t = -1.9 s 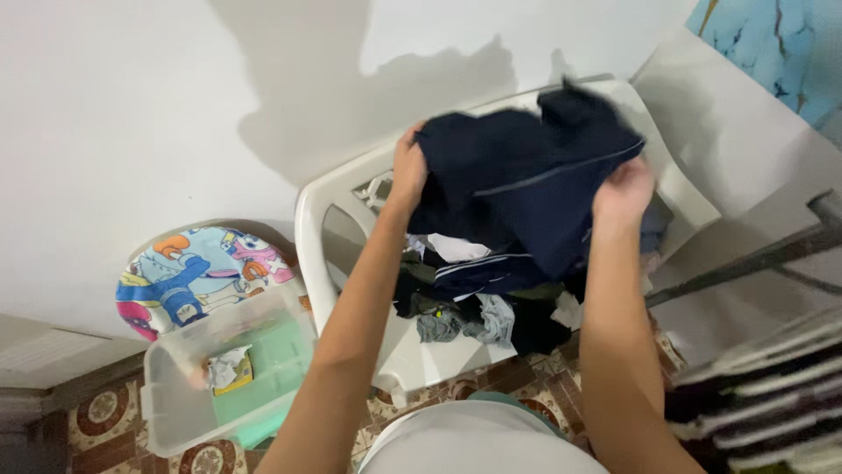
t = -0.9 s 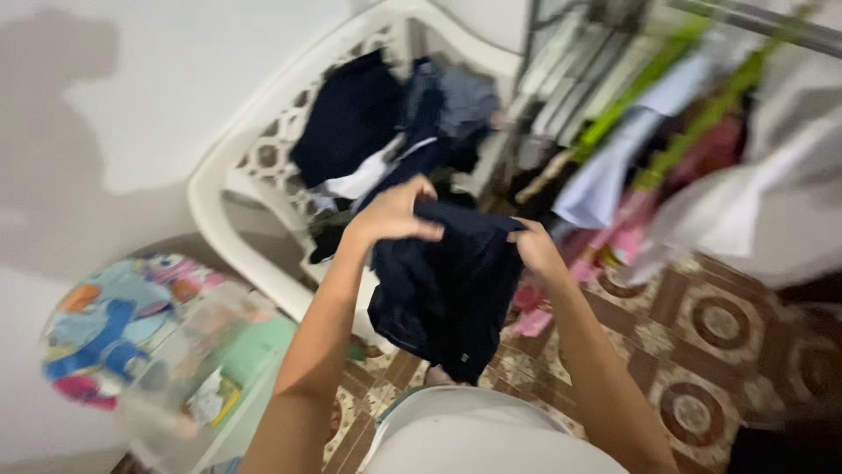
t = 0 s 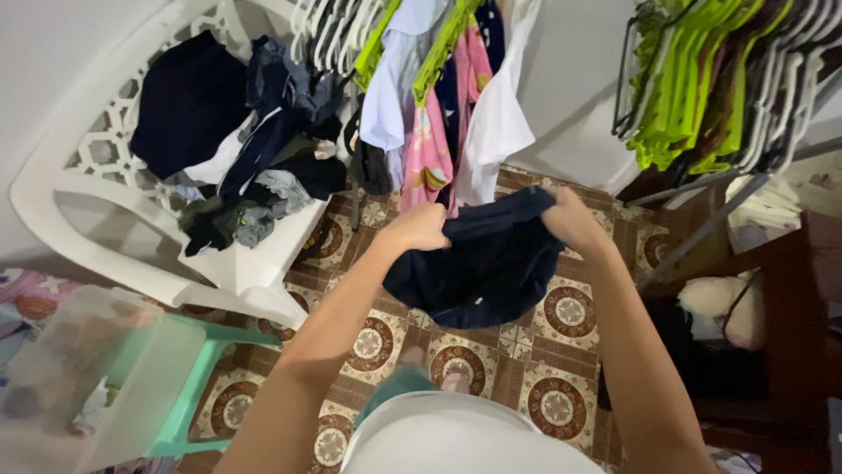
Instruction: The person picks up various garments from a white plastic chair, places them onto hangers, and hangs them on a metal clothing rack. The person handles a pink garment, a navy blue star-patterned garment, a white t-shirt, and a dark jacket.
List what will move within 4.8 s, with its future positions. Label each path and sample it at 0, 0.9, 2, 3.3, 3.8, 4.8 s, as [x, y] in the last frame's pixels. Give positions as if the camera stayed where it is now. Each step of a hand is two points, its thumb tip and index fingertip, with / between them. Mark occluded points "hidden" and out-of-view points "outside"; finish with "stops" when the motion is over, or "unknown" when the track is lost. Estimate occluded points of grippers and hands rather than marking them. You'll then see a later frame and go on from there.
dark navy collared shirt: [474, 263] [463, 210] [491, 185] [439, 256] [530, 240] [477, 267]
left hand: [450, 248]/[440, 228] [445, 140]/[471, 142] [419, 263]/[405, 249] [419, 177]/[433, 200] [456, 268]/[462, 252] [543, 199]/[526, 207]
right hand: [524, 207]/[523, 211] [459, 275]/[459, 243] [558, 175]/[512, 155] [497, 197]/[488, 196] [603, 199]/[567, 189] [501, 231]/[513, 204]

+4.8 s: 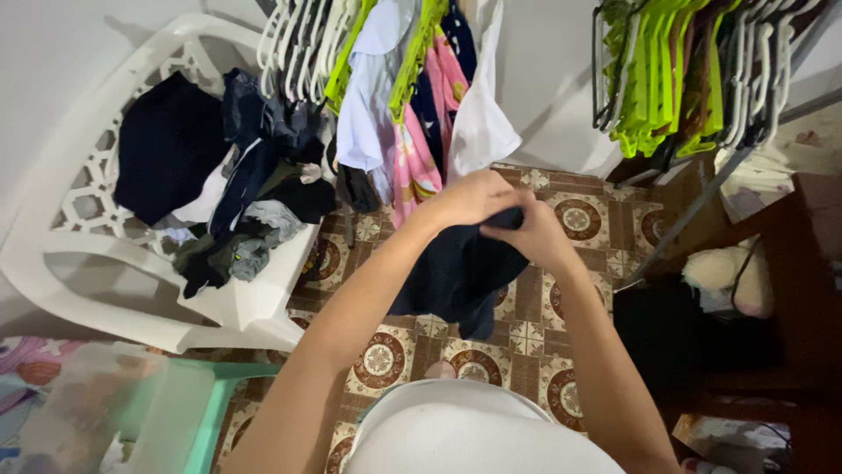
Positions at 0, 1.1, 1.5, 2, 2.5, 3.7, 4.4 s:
dark navy collared shirt: [460, 270] [433, 281] [432, 247] [399, 248] [347, 261] [333, 236] [339, 221]
white plastic hanger: hidden hidden hidden hidden hidden [367, 36] [396, 179]
left hand: [520, 195]/[506, 204] [446, 233]/[471, 229] [389, 194]/[405, 185] [316, 198]/[328, 178] [299, 189]/[304, 173] [287, 179]/[291, 164] [301, 196]/[304, 159]
right hand: [481, 232]/[491, 203] [458, 239]/[475, 222] [471, 204]/[480, 181] [434, 188]/[412, 163] [365, 103]/[358, 101] outside/[376, 12] [440, 197]/[431, 185]

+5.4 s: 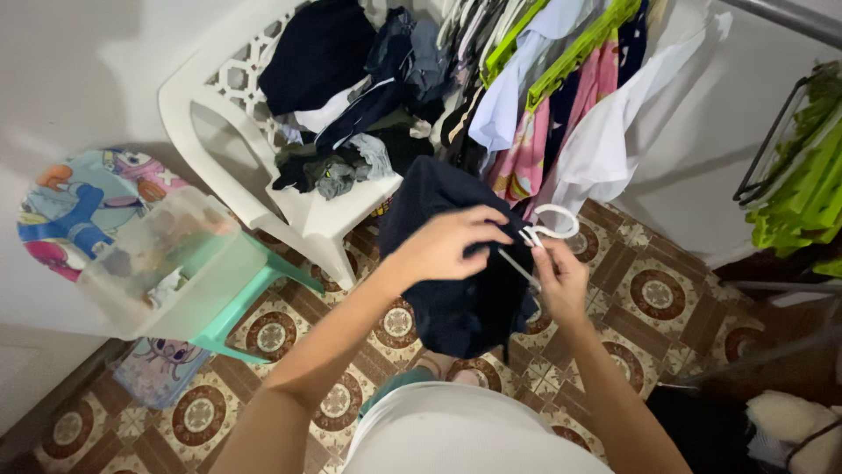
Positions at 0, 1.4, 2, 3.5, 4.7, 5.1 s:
dark navy collared shirt: [454, 283] [459, 254] [491, 199] [724, 321] [661, 191] [643, 177]
white plastic hanger: [526, 246] [490, 204] [498, 125] [832, 208] [752, 46] [764, 35]
white t-shirt: [618, 125] [618, 125] [618, 125] [690, 85] [685, 79] [670, 86]
left hand: [485, 259]/[506, 241] [408, 173]/[394, 165] [432, 131]/[420, 132] [652, 123]/[659, 99] [637, 171]/[631, 145] [613, 180]/[620, 156]
right hand: [537, 248]/[535, 240] [564, 206]/[572, 192] [501, 255]/[520, 240] [840, 299]/outside [711, 103]/[724, 112] [710, 89]/[743, 87]

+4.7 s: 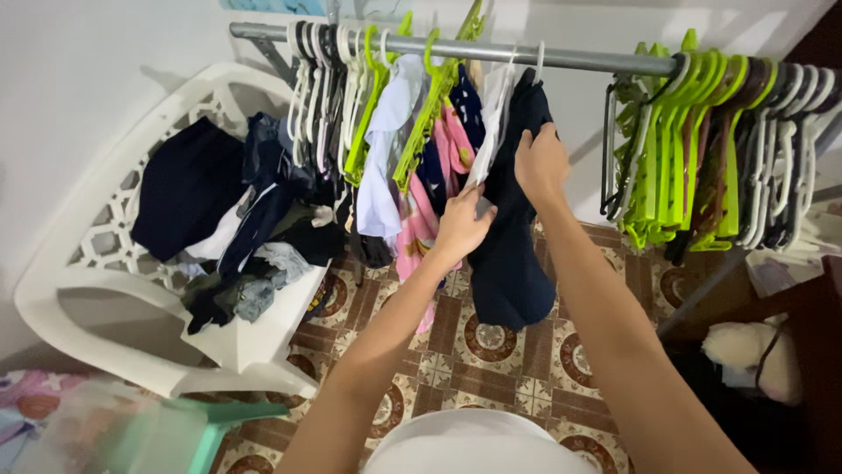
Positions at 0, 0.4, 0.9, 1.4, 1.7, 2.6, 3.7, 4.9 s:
dark navy collared shirt: [516, 224] [478, 235] [251, 375] stops
navy polo shirt with small logo: [188, 187] [188, 187] [188, 187] [188, 187] [188, 187] [182, 212] [160, 281] [316, 346]
white plastic hanger: [537, 79] [526, 83] hidden hidden hidden hidden hidden [197, 313]
white t-shirt: [489, 132] [461, 154] [191, 373] stops
left hand: [495, 208]/[482, 185] [475, 227]/[473, 203] [267, 250]/[275, 237] [129, 318]/[139, 309] [113, 337]/[122, 328] [144, 362]/[149, 358] [73, 274]/outside [222, 328]/[224, 303]
right hand: [527, 131]/[542, 133] [515, 130]/[538, 122] [266, 207]/[273, 214] [165, 266]/[175, 267] [147, 267]/[156, 266] [134, 264]/[124, 263] [103, 198]/[85, 195] [269, 340]/[276, 308]

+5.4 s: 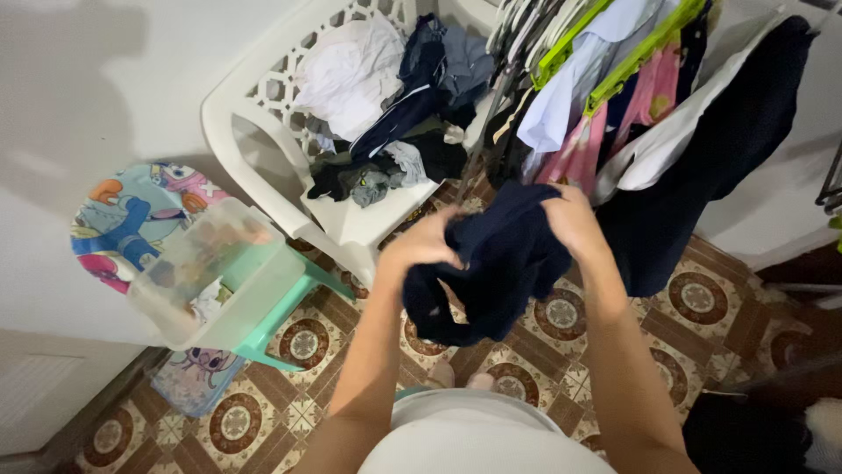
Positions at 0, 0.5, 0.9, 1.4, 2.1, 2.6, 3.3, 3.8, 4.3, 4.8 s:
navy polo shirt with small logo: [487, 263] [481, 261] [485, 250] [472, 245] [508, 226] [534, 198] [465, 250] [491, 258] [515, 241] [508, 265]
left hand: [454, 256]/[461, 225] [453, 218]/[462, 212] [450, 235]/[450, 229] [454, 204]/[475, 197] [469, 228]/[441, 199] [445, 214]/[443, 207] [452, 174]/[475, 177] [445, 198]/[448, 229] [461, 233]/[462, 204] [456, 194]/[465, 200]
right hand: [538, 199]/[529, 194] [492, 245]/[485, 215] [548, 185]/[539, 177] [487, 232]/[485, 208] [550, 171]/[549, 159] [638, 168]/[585, 145] [505, 226]/[509, 193] [529, 202]/[532, 185] [553, 198]/[553, 181] [619, 199]/[624, 189]

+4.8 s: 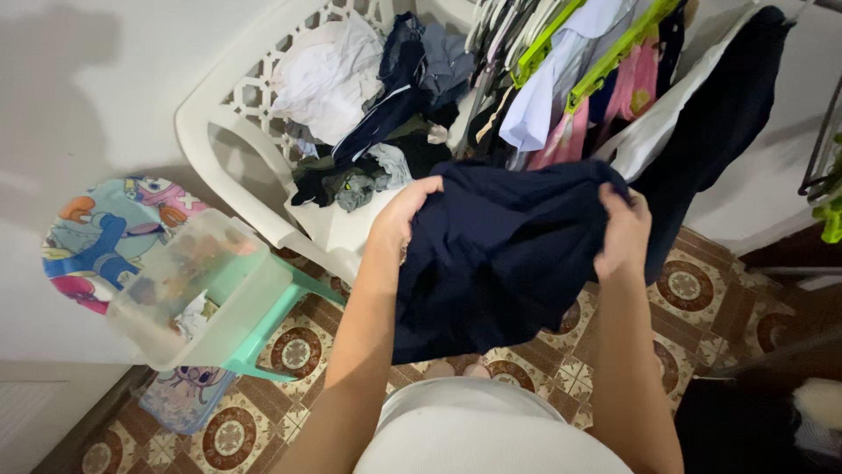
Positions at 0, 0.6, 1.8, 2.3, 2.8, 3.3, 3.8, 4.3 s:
navy polo shirt with small logo: [500, 257] [502, 241] [476, 257] [520, 232] [533, 254] [544, 258] [553, 253] [597, 252]
left hand: [446, 189]/[455, 195] [464, 183]/[472, 180] [510, 197]/[504, 207] [498, 218]/[486, 206] [489, 198]/[482, 194] [491, 203]/[519, 192] [549, 201]/[573, 173] [583, 205]/[612, 174]
right hand: [606, 186]/[610, 177] [556, 211]/[560, 206] [508, 218]/[533, 209] [554, 182]/[559, 175] [621, 189]/[640, 198] [663, 204]/[678, 207] [726, 186]/[736, 186] [818, 105]/[836, 106]

